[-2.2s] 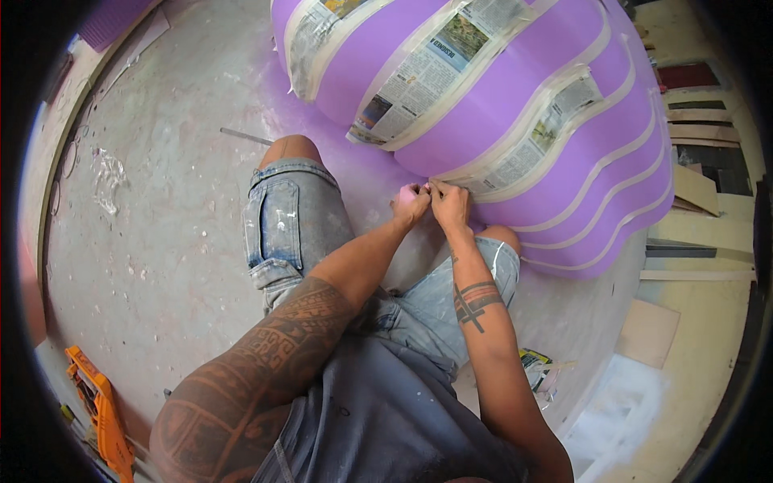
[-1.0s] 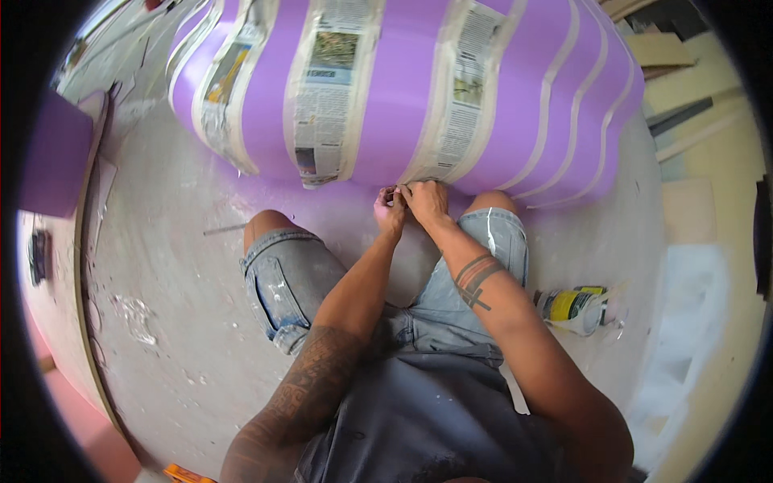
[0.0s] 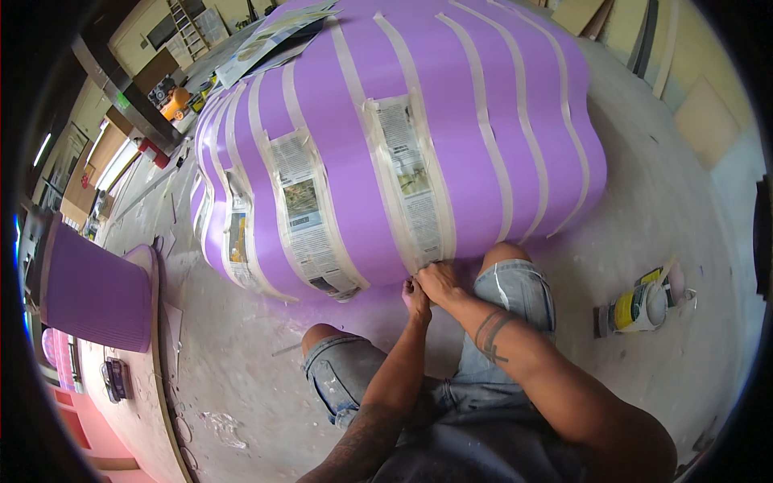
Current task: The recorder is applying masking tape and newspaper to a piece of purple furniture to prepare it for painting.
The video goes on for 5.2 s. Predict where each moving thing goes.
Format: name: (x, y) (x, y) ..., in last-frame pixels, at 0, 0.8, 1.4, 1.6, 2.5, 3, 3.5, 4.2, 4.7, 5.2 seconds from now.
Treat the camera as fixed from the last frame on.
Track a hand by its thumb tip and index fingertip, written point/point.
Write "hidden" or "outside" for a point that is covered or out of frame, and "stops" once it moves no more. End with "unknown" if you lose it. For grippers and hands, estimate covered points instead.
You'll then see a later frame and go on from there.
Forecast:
roll of masking tape: hidden (422, 289) (436, 296) (438, 312) (391, 308) (375, 305) (379, 309) (379, 306) (371, 318) (452, 306)
newspaper sheet: (275, 39) (275, 39) (275, 39) (275, 39) (275, 39) (275, 39) (251, 56) (250, 43) outside (609, 186)
left hand: (416, 276)/(417, 274) (424, 283)/(420, 281) (423, 279)/(421, 285) (432, 292)/(424, 296) (379, 292)/(371, 289) (373, 296)/(365, 294) (378, 302)/(371, 301) (378, 301)/(371, 299) (359, 302)/(354, 288) (449, 299)/(459, 278)
right hand: (423, 279)/(424, 276) (419, 274)/(429, 273) (420, 270)/(430, 269) (432, 269)/(438, 267) (434, 299)/(441, 293) (421, 286)/(432, 273) (275, 52)/(279, 43) (288, 29)/(291, 27) outside (641, 319)/(627, 290)

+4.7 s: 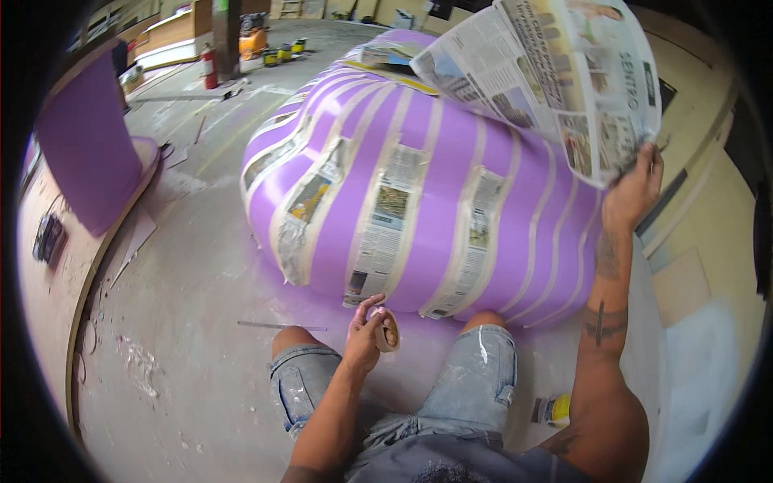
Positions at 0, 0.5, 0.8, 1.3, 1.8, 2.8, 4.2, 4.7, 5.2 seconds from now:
roll of masking tape: (386, 331) (472, 341) hidden hidden hidden hidden (336, 307) hidden hidden
newspaper sheet: (556, 85) (604, 293) (516, 360) (557, 359) (437, 363) (439, 378) (448, 387) (440, 372) (442, 372)
left hand: (385, 311)/(381, 299) (475, 335)/(483, 323) (484, 315)/(503, 326) (419, 302)/(455, 306) (369, 349)/(374, 319) (357, 342)/(358, 324) (312, 323)/(307, 326) (350, 306)/(359, 305) (358, 311)/(357, 310)
right hand: (646, 146)/(642, 138) (605, 384)/(598, 364) (578, 397)/(566, 375) (622, 393)/(620, 371) (524, 405)/(517, 402) (536, 370)/(534, 371) (559, 374)/(562, 377) (555, 360)/(547, 354) (542, 354)/(542, 343)

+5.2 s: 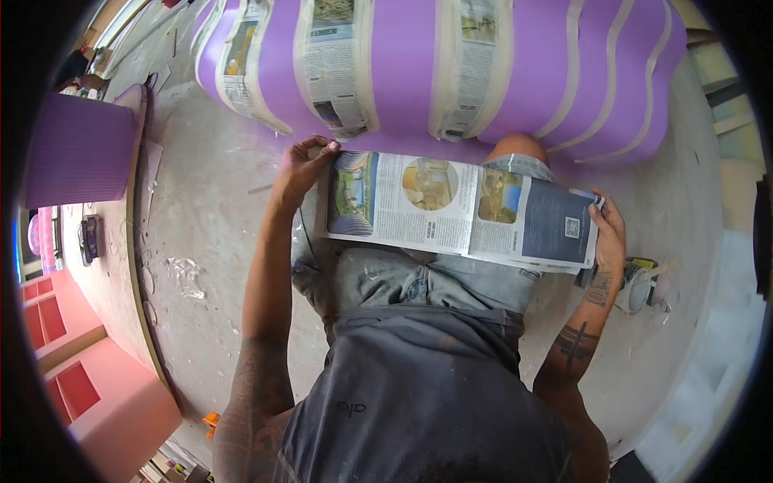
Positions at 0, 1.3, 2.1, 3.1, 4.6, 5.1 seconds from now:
roll of masking tape: hidden hidden hidden hidden (177, 168) (344, 137)
newspaper sheet: (461, 210) (463, 213) (460, 210) (460, 209) (381, 201) (425, 230)
left hand: (335, 147)/(339, 144) (330, 136)/(331, 146) (325, 133)/(322, 144) (333, 141)/(329, 145) (211, 166)/(208, 155) (380, 202)/(380, 185)
right hand: (590, 206)/(592, 189) (585, 216)/(588, 191) (581, 215)/(583, 191) (583, 212)/(583, 191) (486, 191)/(481, 194) (459, 207)/(462, 199)

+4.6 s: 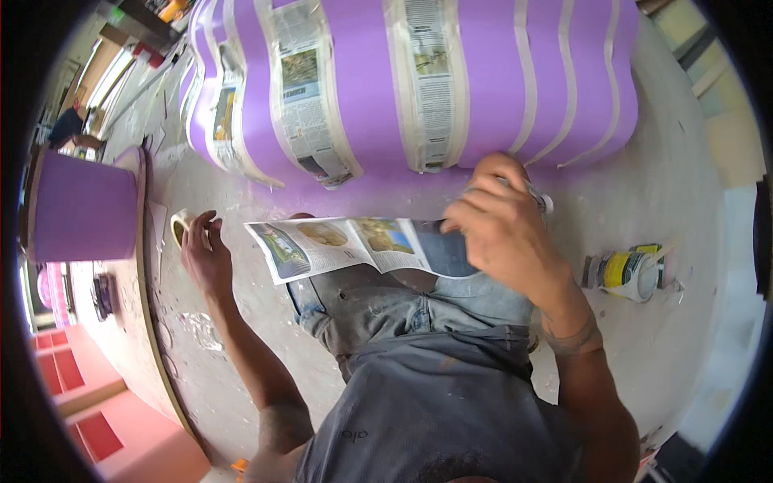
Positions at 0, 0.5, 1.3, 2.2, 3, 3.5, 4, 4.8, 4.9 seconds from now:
roll of masking tape: (185, 228) (329, 191) (230, 190) (214, 197) (296, 163) (375, 175) (294, 188) (403, 226) (422, 231)
newspaper sheet: (368, 245) (411, 266) (467, 210) (506, 223) (446, 198) (448, 220) (476, 205) (549, 225) (562, 235)
left hand: (216, 224)/(211, 215) (369, 245)/(366, 230) (267, 216)/(271, 217) (242, 214)/(249, 210) (334, 202)/(353, 193) (415, 231)/(426, 217) (340, 228)/(344, 220) (425, 216)/(437, 232) (449, 229)/(454, 240)
right hand: (464, 221)/(458, 225) (436, 242)/(437, 234) (639, 194)/(634, 188) (637, 218)/(629, 207) (677, 205)/(669, 196) (472, 233)/(466, 207) (620, 197)/(613, 188) (662, 211)/(659, 205) (671, 223)/(666, 213)

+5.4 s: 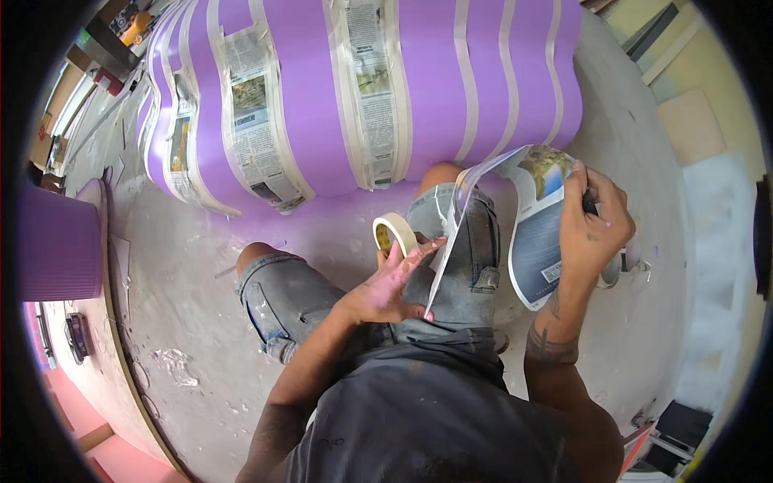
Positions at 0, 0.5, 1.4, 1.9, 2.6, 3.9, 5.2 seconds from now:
roll of masking tape: (395, 235) (362, 223) (286, 195) (250, 196) (270, 208) (343, 211) hidden
newspaper sheet: (507, 175) (427, 188) (396, 194) (381, 193) (421, 181) (450, 187) (528, 152)
left hand: (432, 314)/(434, 247) (383, 249)/(385, 244) (337, 227)/(325, 207) (302, 204)/(297, 199) (357, 228)/(342, 221) (412, 277)/(422, 270) (155, 143)/(171, 152)
right hand: (578, 170)/(582, 172) (544, 173)/(555, 162) (432, 252)/(429, 228) (408, 261)/(403, 244) (380, 311)/(385, 240) (462, 279)/(465, 262) (634, 119)/(633, 120)

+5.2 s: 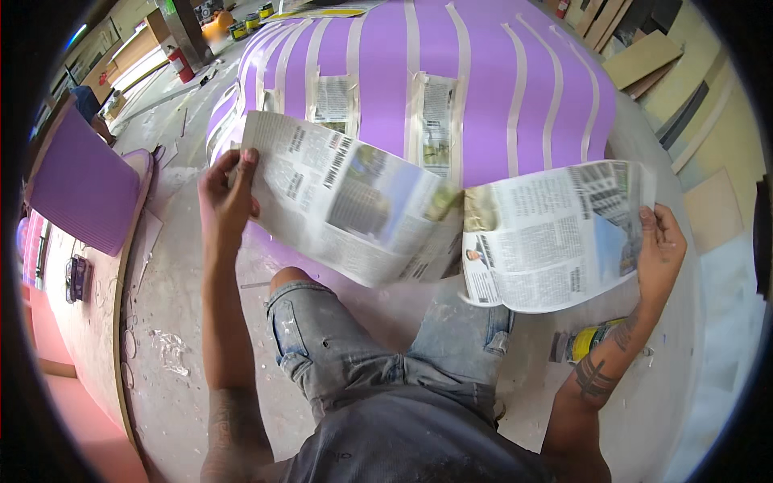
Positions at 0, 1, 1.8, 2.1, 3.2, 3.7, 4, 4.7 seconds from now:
roll of masking tape: hidden hidden hidden outside (412, 242) (368, 229) hidden hidden
newspaper sheet: (553, 235) (546, 303) (533, 300) (524, 304) (536, 332) (454, 292) (348, 193) (279, 229)
torn newspaper strip: (350, 203) (397, 54) outside (438, 4) (441, 16) stops
left hand: (253, 148)/(259, 161) outside outside (431, 18)/(429, 4) (475, 323)/(472, 240) (428, 327)/(432, 259) (309, 242)/(317, 227) (253, 264)/(227, 233)
right hand: (643, 210)/(643, 211) (632, 352)/(625, 349) (615, 345)/(608, 345) (593, 342)/(587, 354) (614, 318)/(617, 309) (531, 264)/(531, 219) (494, 262)/(542, 156) (422, 275)/(398, 253)

